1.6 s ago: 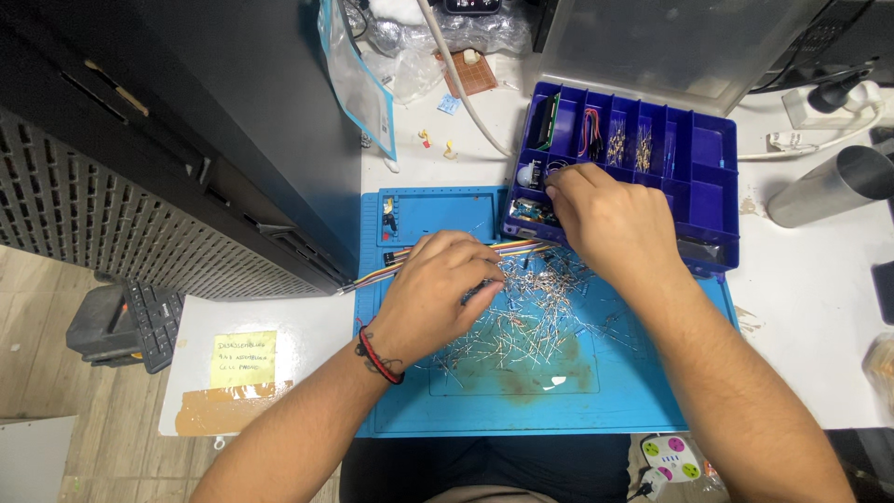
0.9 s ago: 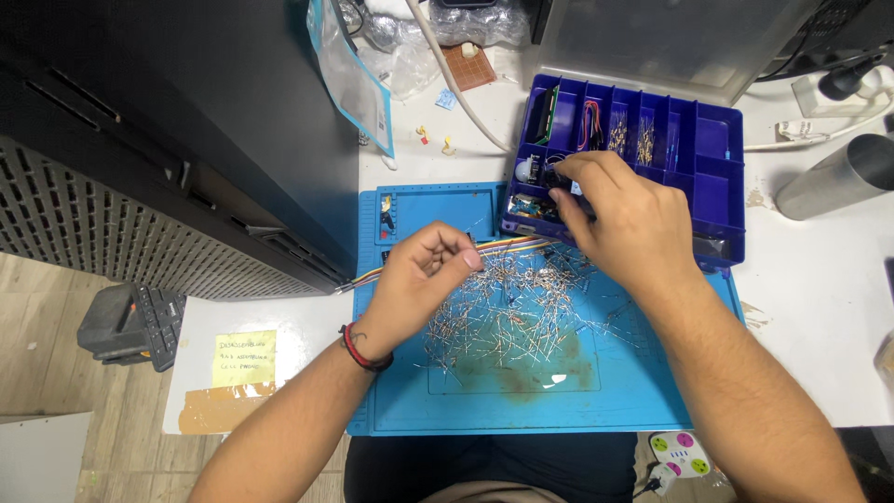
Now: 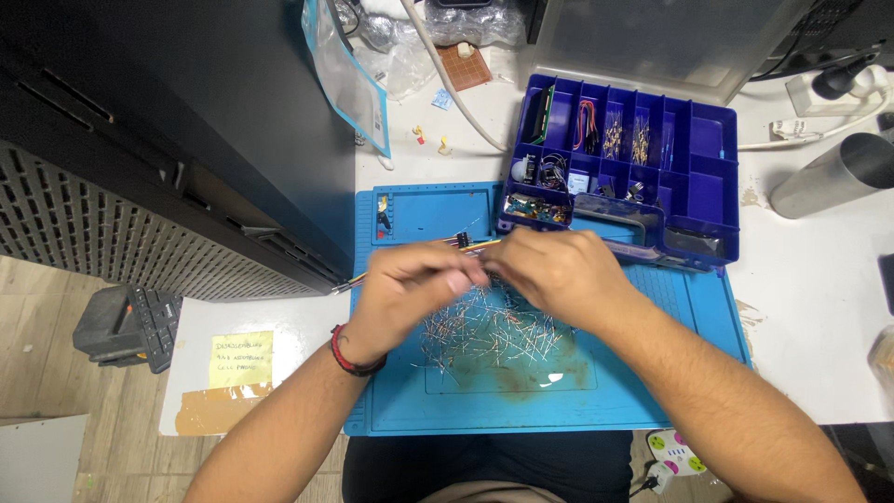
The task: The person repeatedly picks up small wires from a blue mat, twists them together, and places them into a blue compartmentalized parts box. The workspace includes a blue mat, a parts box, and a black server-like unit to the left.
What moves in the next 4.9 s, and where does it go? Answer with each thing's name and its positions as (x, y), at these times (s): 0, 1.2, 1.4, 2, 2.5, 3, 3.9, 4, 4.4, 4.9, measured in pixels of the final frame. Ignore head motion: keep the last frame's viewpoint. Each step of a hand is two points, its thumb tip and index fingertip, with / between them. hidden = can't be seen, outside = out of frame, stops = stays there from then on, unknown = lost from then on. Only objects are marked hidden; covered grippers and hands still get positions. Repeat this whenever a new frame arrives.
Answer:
thin light-colored wire: (483, 265) (485, 263) (469, 260) (489, 265) (488, 263) (487, 252) (486, 258) (488, 257) (581, 210) (550, 173)
left hand: (468, 277)/(484, 269) (473, 279)/(484, 274) (457, 251)/(468, 237) (485, 273)/(503, 265) (483, 265)/(496, 256) (473, 256)/(482, 250) (477, 257)/(486, 250) (480, 258)/(487, 249) (480, 263)/(478, 252) (476, 258)/(479, 251)
right hand: (494, 258)/(491, 259) (505, 243)/(493, 247) (483, 273)/(483, 271) (490, 267)/(484, 262) (496, 261)/(493, 263) (501, 246)/(493, 244) (493, 263)/(490, 253) (500, 254)/(496, 247) (585, 205)/(580, 195) (562, 164)/(555, 157)

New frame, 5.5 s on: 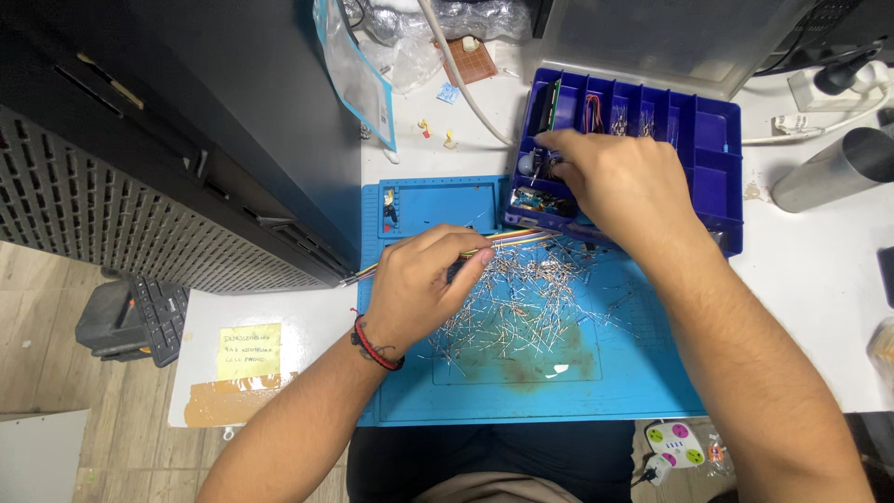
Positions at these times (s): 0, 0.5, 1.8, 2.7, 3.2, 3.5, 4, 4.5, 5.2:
left hand: (488, 252)/(491, 246) (489, 253)/(492, 246) (486, 255)/(493, 250) (484, 254)/(490, 248) (466, 241)/(479, 230) (459, 259)/(476, 240) (452, 255)/(460, 240) (481, 301)/(476, 276) (509, 285)/(513, 238)
right hand: (565, 165)/(550, 147) (557, 170)/(558, 165) (565, 164)/(561, 172) (563, 173)/(566, 173) (555, 197)/(556, 191) (509, 267)/(515, 263) (517, 290)/(522, 280) (520, 303)/(520, 281) (528, 264)/(522, 237)

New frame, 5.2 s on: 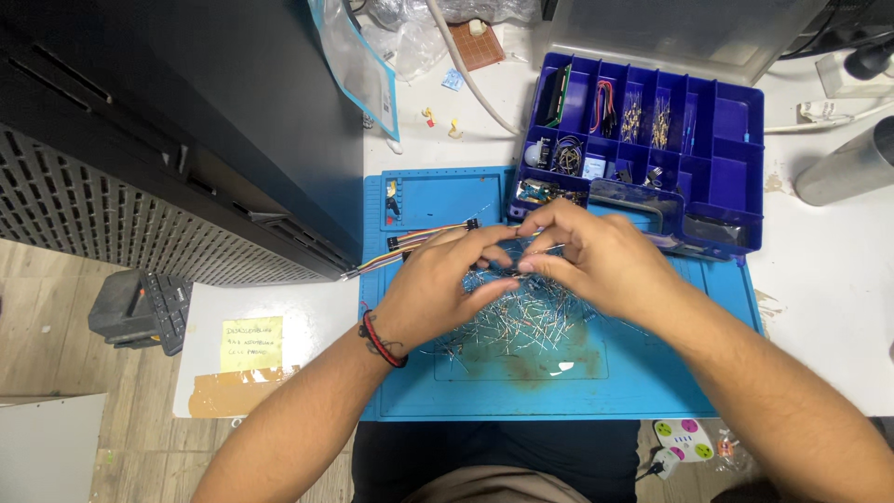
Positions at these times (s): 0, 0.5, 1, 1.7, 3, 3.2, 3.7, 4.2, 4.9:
small resistor with wire leads: (514, 272) (508, 263) (504, 261) (508, 264) (508, 259) (510, 262) (508, 264) (510, 253) (510, 261)
left hand: (511, 283)/(515, 234) (493, 266)/(509, 242) (493, 262)/(506, 246) (500, 267)/(505, 254) (499, 255)/(511, 240) (502, 263)/(511, 255) (505, 266)/(511, 259) (497, 253)/(503, 248) (502, 264)/(507, 260)
right hand: (531, 261)/(525, 232) (524, 267)/(519, 250) (515, 280)/(510, 250) (520, 259)/(520, 258) (519, 257)/(523, 254) (519, 259)/(518, 260) (514, 267)/(513, 257) (523, 255)/(517, 247) (519, 258)/(519, 259)

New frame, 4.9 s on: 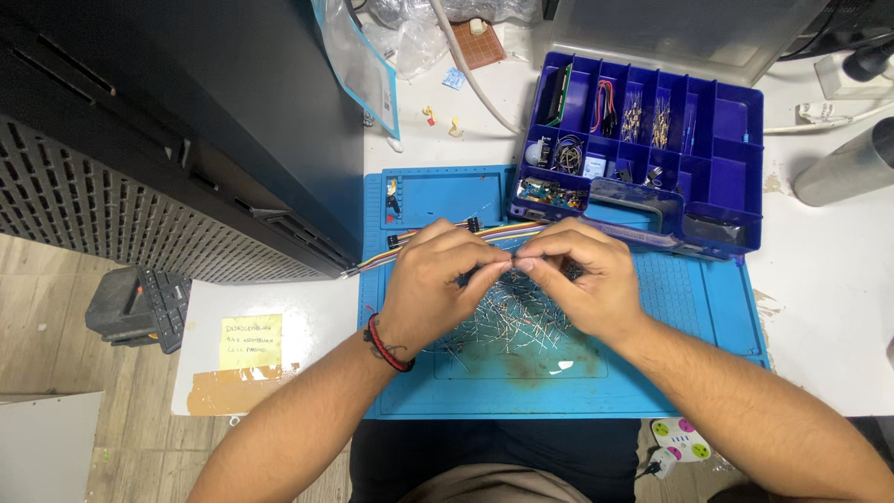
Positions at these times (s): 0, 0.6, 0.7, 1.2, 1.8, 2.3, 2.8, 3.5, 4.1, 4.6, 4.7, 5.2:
small resistor with wire leads: (513, 260) (515, 262) (514, 262) (514, 256) (512, 252) (561, 222) (640, 112) hidden hidden hidden hidden hidden
small resistor with wire leads: hidden hidden hidden hidden hidden hidden hidden hidden (491, 285) (513, 258) (511, 256) (506, 252)
left hand: (504, 263)/(509, 259) (507, 266)/(513, 264) (508, 265)/(511, 264) (506, 261)/(515, 256) (501, 256)/(512, 247) (502, 257)/(506, 233) (494, 248)/(486, 238) (465, 220)/(472, 200) (470, 225)/(479, 213) (501, 262)/(509, 246) (503, 261)/(509, 252) (497, 258)/(497, 256)
right hand: (521, 257)/(522, 258) (523, 258)/(521, 260) (522, 258)/(520, 258) (518, 259)/(520, 252) (521, 252)/(521, 249) (576, 207)/(573, 210) (653, 94)/(660, 107) (483, 334)/(480, 278) (499, 288)/(500, 287) (523, 254)/(517, 240) (522, 254)/(517, 243) (521, 253)/(521, 232)

